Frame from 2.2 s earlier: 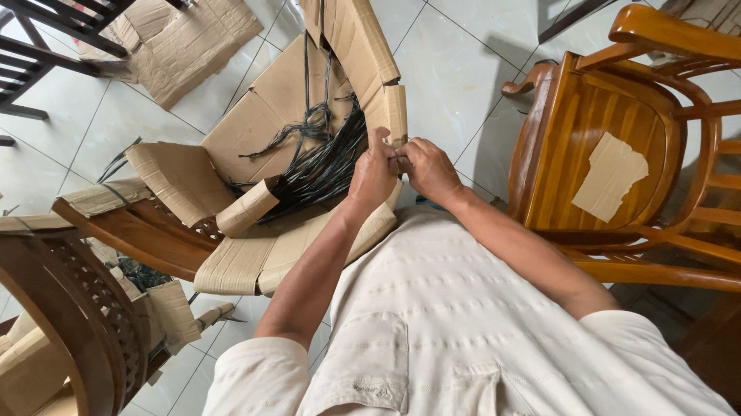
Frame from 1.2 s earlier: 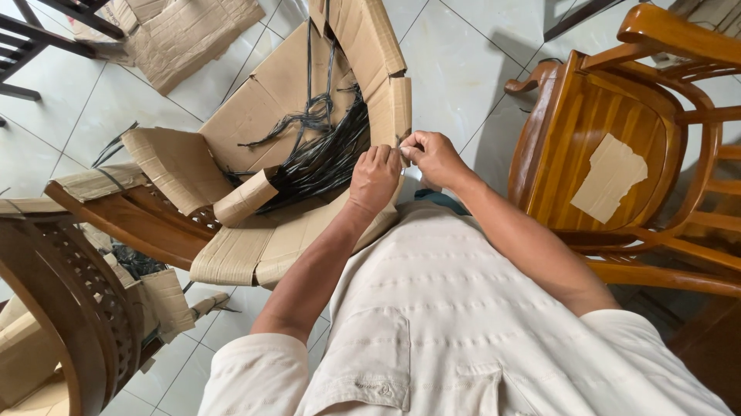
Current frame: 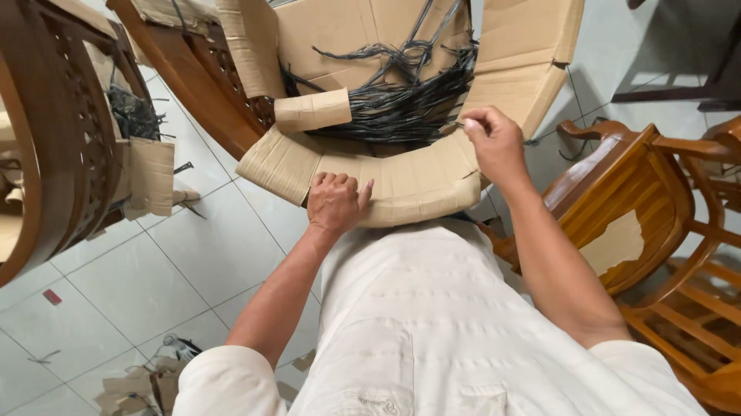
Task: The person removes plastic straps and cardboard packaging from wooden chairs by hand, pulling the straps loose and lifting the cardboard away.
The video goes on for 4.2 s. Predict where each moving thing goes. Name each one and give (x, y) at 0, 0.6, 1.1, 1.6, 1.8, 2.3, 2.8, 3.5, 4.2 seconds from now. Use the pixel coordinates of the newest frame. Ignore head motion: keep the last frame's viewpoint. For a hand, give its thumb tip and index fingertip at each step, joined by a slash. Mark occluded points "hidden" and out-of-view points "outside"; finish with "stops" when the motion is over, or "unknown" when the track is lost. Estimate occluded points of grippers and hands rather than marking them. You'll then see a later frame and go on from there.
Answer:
black plastic strap: hidden hidden (397, 118) (416, 30) (428, 64) (374, 221) (400, 292) (377, 384) (355, 362)
left hand: (373, 185)/(352, 195) (361, 179)/(347, 188) (359, 181)/(347, 188) (359, 187)/(350, 179) (363, 188)/(360, 169) (364, 141)/(368, 158) (366, 150)/(369, 168) (349, 386)/(375, 378) (339, 239)/(347, 206)
right hand: (468, 123)/(464, 114) (406, 124)/(406, 120) (399, 120)/(402, 119) (420, 26)/(417, 36) (439, 76)/(432, 80) (396, 275)/(388, 277) (428, 373)/(428, 369) (371, 388)/(368, 386) (356, 360)/(353, 353)

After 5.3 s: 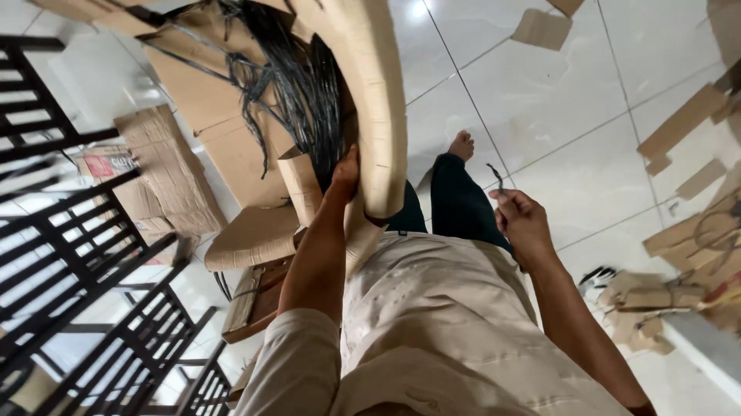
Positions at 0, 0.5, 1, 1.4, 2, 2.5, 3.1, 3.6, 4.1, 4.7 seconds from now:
black plastic strap: (501, 191) (412, 181) (351, 177) (368, 183) (404, 195) (382, 202) (361, 190) (361, 178) (354, 189) (380, 186)
left hand: (357, 148)/(356, 149) (367, 169)/(365, 157) (361, 162)/(358, 162) (334, 146)/(338, 152) (308, 184)/(320, 186) (371, 196)/(373, 191) (371, 196)/(366, 215) (368, 183)/(374, 199) (358, 185)/(362, 201) (368, 177)/(365, 184)
right hand: (502, 197)/(490, 197) (415, 174)/(407, 178) (353, 165)/(347, 163) (365, 172)/(368, 169) (420, 193)/(422, 201) (395, 209)/(401, 209) (401, 175)/(385, 175) (377, 194)/(378, 193) (367, 198)/(379, 203) (405, 185)/(409, 180)

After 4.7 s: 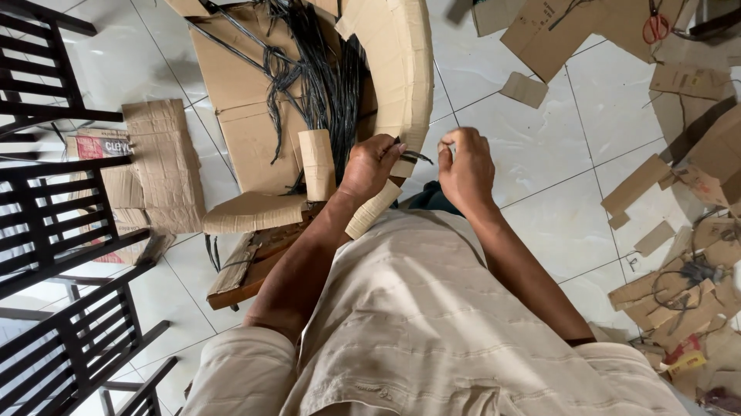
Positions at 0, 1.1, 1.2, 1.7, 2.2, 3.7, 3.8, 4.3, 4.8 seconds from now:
black plastic strap: (410, 155) (392, 166) (391, 170) (403, 159) (406, 160) (403, 152) (402, 152) (400, 151) (407, 149)
left hand: (401, 145)/(396, 153) (395, 128)/(392, 135) (391, 128)/(393, 129) (410, 169)/(395, 151) (397, 168)/(390, 169) (410, 164)/(407, 165) (409, 163)/(406, 165) (404, 151)/(395, 141) (400, 166)/(397, 136)
right hand: (439, 146)/(443, 142) (399, 164)/(398, 162) (399, 161)/(397, 159) (409, 162)/(407, 158) (407, 157)/(406, 155) (414, 149)/(404, 142) (416, 152)/(409, 156) (406, 157)/(409, 160) (408, 154)/(412, 153)

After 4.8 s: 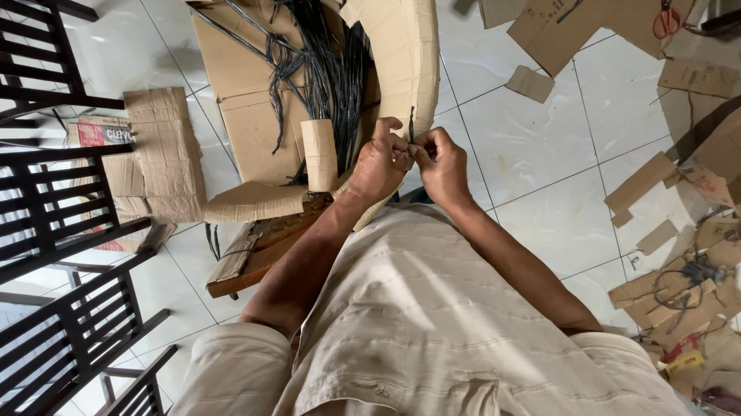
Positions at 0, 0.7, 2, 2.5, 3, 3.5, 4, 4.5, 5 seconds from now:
black plastic strap: (411, 141) (409, 150) (407, 152) (404, 143) (379, 147) stops
folded cardboard sheet with slit: (276, 200) (276, 200) (276, 200) (276, 200) (278, 210) (291, 183) (289, 243) (305, 249) (300, 234)
left hand: (404, 158)/(401, 127) (403, 155)/(402, 134) (398, 162)/(394, 159) (385, 220)/(357, 210) (358, 255)/(346, 245) (316, 307)/(309, 300) (280, 275)/(283, 269) (273, 277)/(280, 281) (277, 242)/(255, 286)
right hand: (412, 146)/(416, 145) (413, 151)/(409, 154) (429, 149)/(428, 150) (438, 152)/(440, 159) (308, 217)/(285, 201) (290, 193)/(283, 185) (338, 269)/(296, 263) (338, 266)/(304, 240) (336, 257)/(302, 237)

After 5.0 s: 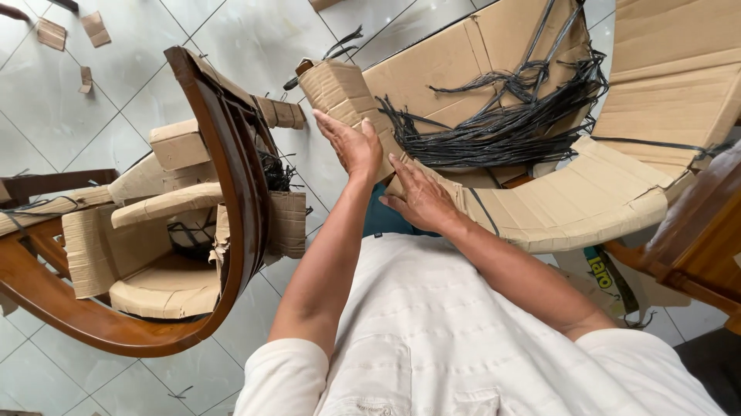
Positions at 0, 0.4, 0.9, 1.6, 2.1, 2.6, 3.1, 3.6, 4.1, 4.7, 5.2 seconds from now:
folded cardboard sheet with slit: (376, 144) (384, 150) (385, 146) (386, 163) (384, 170) (384, 168) (382, 179) (385, 170) (395, 156) stops
left hand: (367, 124)/(313, 110) (360, 133)/(319, 120) (371, 142)/(329, 131) (356, 132)/(318, 118) (354, 128)/(315, 120) (354, 122)/(317, 117) (362, 124)/(315, 115) (354, 120)/(316, 117) stops
right hand: (382, 198)/(388, 155) (397, 205)/(406, 168) (388, 203)/(394, 159) (383, 143)/(390, 139) (375, 114)/(376, 125) (375, 118)/(385, 129) (382, 126)/(386, 130) (375, 113)/(372, 101) (431, 123)/(432, 114) (407, 122)/(406, 119) (393, 130)/(395, 130)

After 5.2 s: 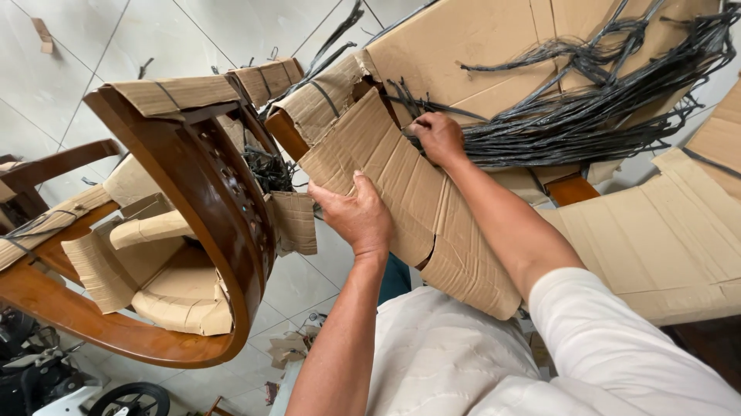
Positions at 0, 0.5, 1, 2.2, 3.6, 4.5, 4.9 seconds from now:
black plastic strap: (413, 127) (485, 143) (422, 129) hidden (377, 156) (339, 139) (311, 185)
left hand: (356, 175)/(311, 173) (355, 172)/(308, 168) (357, 173)/(311, 167) (340, 165)/(353, 156) (371, 145)/(379, 141) (341, 131)/(355, 128) (300, 187)/(317, 178)
right hand: (412, 127)/(415, 124) (523, 106)/(520, 110) (428, 131)/(425, 122) (408, 106)/(410, 108) (386, 133)/(381, 128) (376, 133)/(372, 136) (365, 172)/(360, 164)

